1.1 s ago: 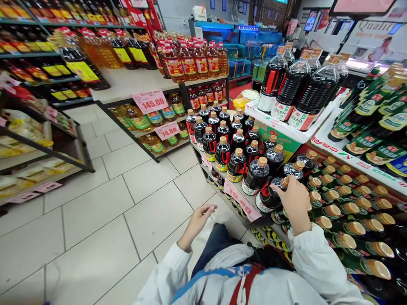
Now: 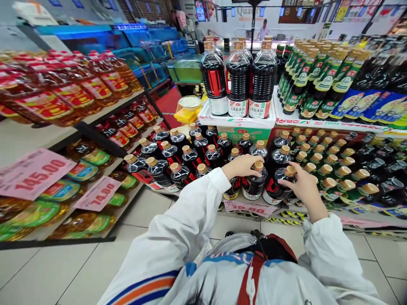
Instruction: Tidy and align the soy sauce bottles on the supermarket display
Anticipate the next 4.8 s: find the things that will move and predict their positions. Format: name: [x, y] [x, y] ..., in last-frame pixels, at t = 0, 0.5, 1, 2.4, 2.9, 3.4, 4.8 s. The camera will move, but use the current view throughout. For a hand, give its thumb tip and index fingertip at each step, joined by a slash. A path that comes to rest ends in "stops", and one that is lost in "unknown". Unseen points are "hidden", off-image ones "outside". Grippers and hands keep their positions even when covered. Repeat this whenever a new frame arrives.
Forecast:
left hand: [260, 176]/[262, 164] [261, 175]/[259, 165] [255, 178]/[256, 162] [244, 175]/[248, 167] [246, 177]/[251, 169] [254, 185]/[257, 176] [258, 193]/[258, 177]
right hand: [279, 181]/[289, 163] [279, 187]/[287, 169] [288, 149]/[293, 139] [285, 158]/[276, 146] [281, 156]/[286, 151] [282, 157]/[283, 151] [255, 148]/[265, 142]

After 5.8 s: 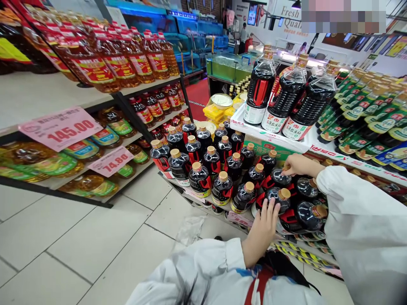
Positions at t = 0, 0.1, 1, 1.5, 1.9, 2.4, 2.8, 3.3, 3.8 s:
right hand: [282, 174]/[290, 174] [282, 174]/[290, 173] [304, 160]/[316, 161] [306, 167]/[314, 165] [302, 165]/[312, 164] [301, 167]/[310, 163] [300, 165]/[307, 162] stops

